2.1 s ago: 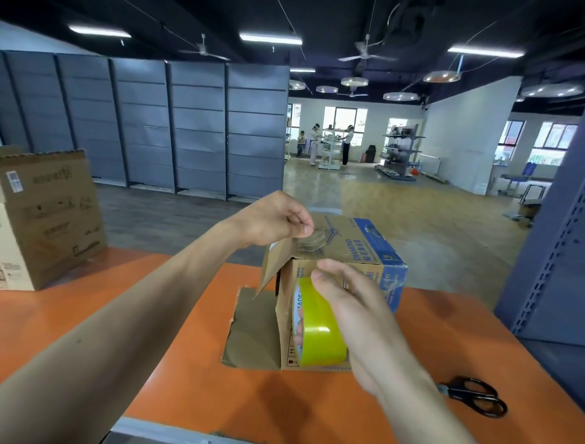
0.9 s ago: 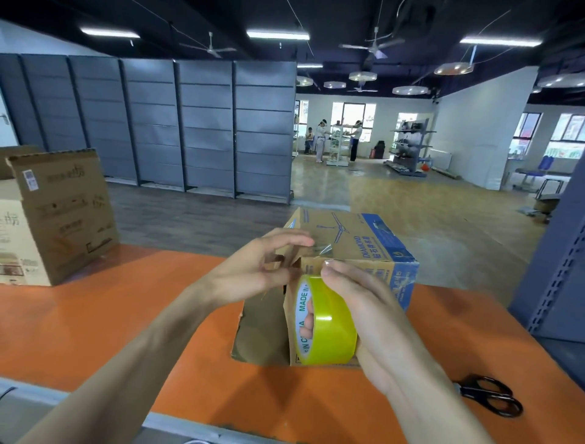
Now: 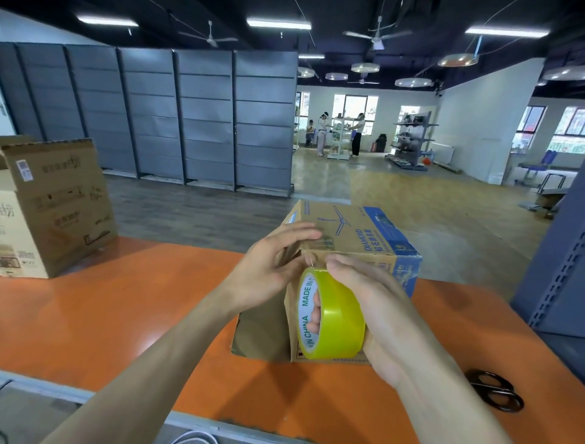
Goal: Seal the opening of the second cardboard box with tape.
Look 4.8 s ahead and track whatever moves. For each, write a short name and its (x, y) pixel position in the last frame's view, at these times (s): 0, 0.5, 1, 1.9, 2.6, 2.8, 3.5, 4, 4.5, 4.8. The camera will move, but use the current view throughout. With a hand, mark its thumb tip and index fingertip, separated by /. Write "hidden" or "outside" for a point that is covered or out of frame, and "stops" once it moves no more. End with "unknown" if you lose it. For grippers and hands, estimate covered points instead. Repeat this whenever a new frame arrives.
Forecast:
yellow tape roll: (331, 314) (321, 321) (318, 323) (314, 322) (317, 342) (317, 343) (316, 360) (321, 363) (320, 358) (318, 358)
black-handled scissors: (489, 389) (489, 389) (489, 389) (489, 389) (489, 389) (489, 389) (489, 389) (489, 389) (464, 393) (467, 388)
left hand: (304, 259)/(319, 234) (309, 257)/(323, 239) (300, 245)/(328, 239) (321, 250)/(328, 232) (330, 257)/(331, 233) (331, 260)/(332, 233) (335, 287)/(289, 217) (326, 306)/(299, 301) (326, 300)/(310, 315) (325, 300)/(309, 318)
right hand: (322, 261)/(310, 271) (318, 277)/(317, 259) (312, 281)/(312, 275) (312, 288)/(318, 270) (306, 323)/(323, 293) (311, 317)/(337, 286) (330, 308)/(331, 303) (395, 359)/(373, 347) (487, 402)/(464, 382) (502, 397)/(471, 375)

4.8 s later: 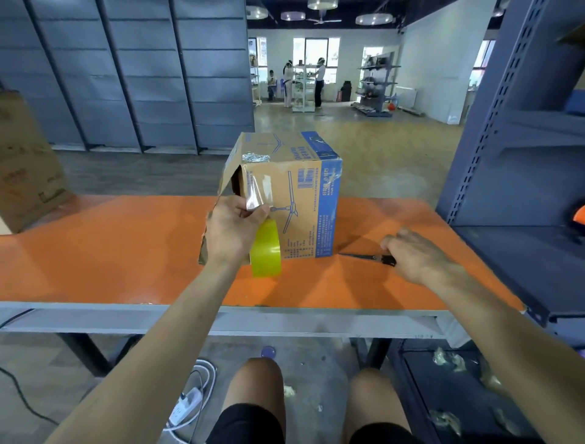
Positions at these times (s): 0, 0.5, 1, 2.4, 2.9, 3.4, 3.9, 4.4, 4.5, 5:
yellow tape roll: (265, 248) (267, 248) (266, 249) (264, 248) (265, 247) (261, 248) (257, 263) (250, 256) (251, 251) (294, 224)
black-handled scissors: (384, 259) (376, 262) (369, 229) (321, 192) (327, 261) (305, 246) stops
left hand: (266, 203)/(254, 219) (265, 203)/(253, 220) (261, 198)/(260, 218) (259, 189)/(256, 218) (259, 190)/(256, 219) (259, 192)/(255, 219) (267, 212)/(254, 236) (259, 206)/(255, 229) (260, 201)/(256, 223) (284, 177)/(287, 186)
right hand: (407, 260)/(389, 252) (397, 262)/(384, 259) (385, 239)/(372, 234) (345, 201)/(326, 196) (346, 254)/(336, 259) (249, 165)/(242, 154) (250, 181)/(250, 155) (249, 188)/(252, 155) (259, 177)/(260, 144) (285, 201)/(292, 178)

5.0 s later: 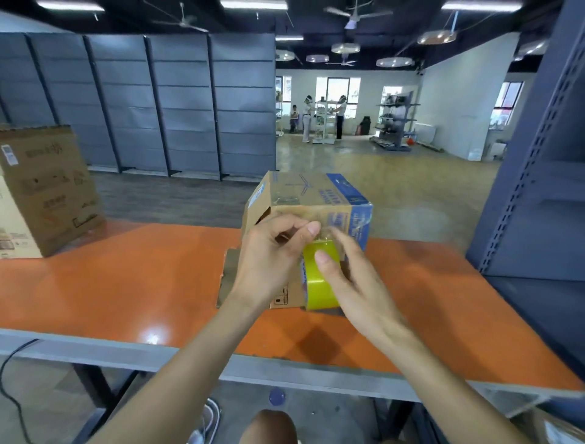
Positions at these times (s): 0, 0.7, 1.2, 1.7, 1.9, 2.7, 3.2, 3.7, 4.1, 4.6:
yellow tape roll: (322, 276) (323, 262) (318, 260) (318, 264) (318, 265) (317, 269) (317, 269) (317, 272) (314, 293) (315, 294)
left hand: (314, 226)/(317, 235) (318, 174)/(312, 184) (312, 181)/(307, 192) (311, 185)/(304, 201) (309, 189)/(292, 208) (311, 203)/(318, 202) (316, 206)/(322, 196) (308, 205)/(315, 199) (308, 208)/(316, 198) (321, 206)/(321, 199)
right hand: (315, 253)/(321, 226) (325, 221)/(330, 208) (315, 217)/(318, 207) (316, 222)/(317, 210) (315, 226)/(315, 214) (316, 232)/(318, 221) (317, 231)/(317, 222) (311, 244)/(324, 225) (308, 256)/(316, 257) (315, 260)/(324, 248)

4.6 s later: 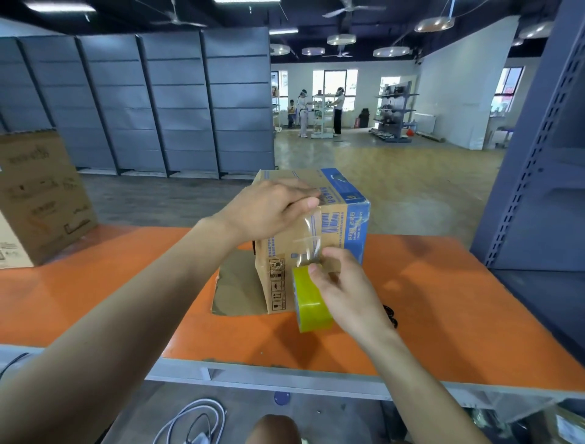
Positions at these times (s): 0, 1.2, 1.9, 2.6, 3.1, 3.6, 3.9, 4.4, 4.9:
yellow tape roll: (313, 298) (322, 297) (321, 296) (317, 296) (316, 296) (314, 296) (313, 294) (295, 316) (293, 300)
black-handled scissors: (389, 316) (361, 318) (402, 296) (375, 246) (391, 313) (368, 322) stops
left hand: (315, 205)/(316, 197) (315, 252)/(306, 264) (314, 257)/(315, 265) (314, 246)/(317, 261) (314, 247)/(316, 262) (313, 247)/(314, 265) (311, 245)/(310, 264) (309, 269)/(306, 283) (308, 246)/(305, 266)
right hand: (312, 262)/(321, 249) (387, 319)/(361, 306) (425, 299)/(406, 293) (386, 262)/(368, 246) (412, 315)/(398, 303) (317, 221)/(312, 198) (301, 209)/(301, 195) (295, 224)/(304, 194) (343, 213)/(342, 185)

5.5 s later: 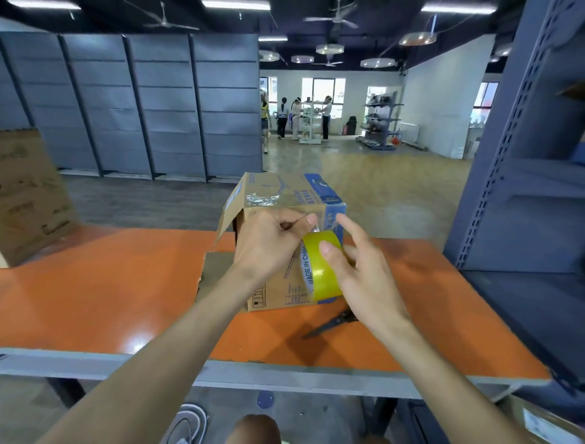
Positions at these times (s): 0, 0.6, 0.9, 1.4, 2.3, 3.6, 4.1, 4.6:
yellow tape roll: (322, 265) (319, 246) (316, 247) (315, 247) (316, 247) (316, 266) (313, 268) (318, 270)
left hand: (314, 211)/(315, 226) (307, 173)/(298, 190) (308, 178)/(286, 197) (303, 189)/(285, 180) (312, 198)/(319, 191) (315, 211)/(315, 191) (315, 228)/(314, 184) (329, 244)/(312, 236)
right hand: (323, 240)/(336, 211) (321, 208)/(332, 196) (315, 213)/(315, 209) (316, 215)/(312, 210) (310, 240)/(322, 209) (307, 243)/(320, 231) (306, 245)/(322, 231) (342, 240)/(324, 233)

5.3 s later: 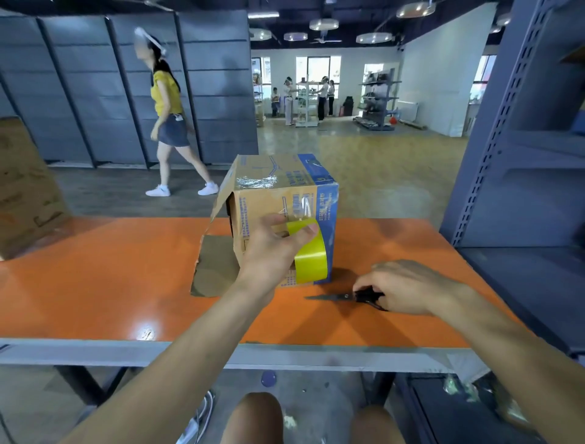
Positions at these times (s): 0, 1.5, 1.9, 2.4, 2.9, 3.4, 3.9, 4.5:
yellow tape roll: (309, 251) (307, 251) (304, 252) (304, 253) (299, 255) (286, 279) (273, 275) (287, 254)
black-handled scissors: (358, 297) (363, 216) (366, 292) (349, 292) stops
left hand: (318, 223)/(293, 217) (304, 219)/(302, 225) (306, 216)/(303, 221) (305, 215)/(299, 222) (303, 215)/(300, 221) (300, 242)/(299, 246) (278, 239)/(281, 240) (289, 225)/(291, 221)
right hand: (377, 295)/(353, 297) (377, 233)/(357, 218) (381, 299)/(364, 288) (317, 180)/(314, 171) (297, 199)/(301, 181) (293, 215)/(300, 183) (280, 227)/(301, 185) (315, 230)/(327, 176)

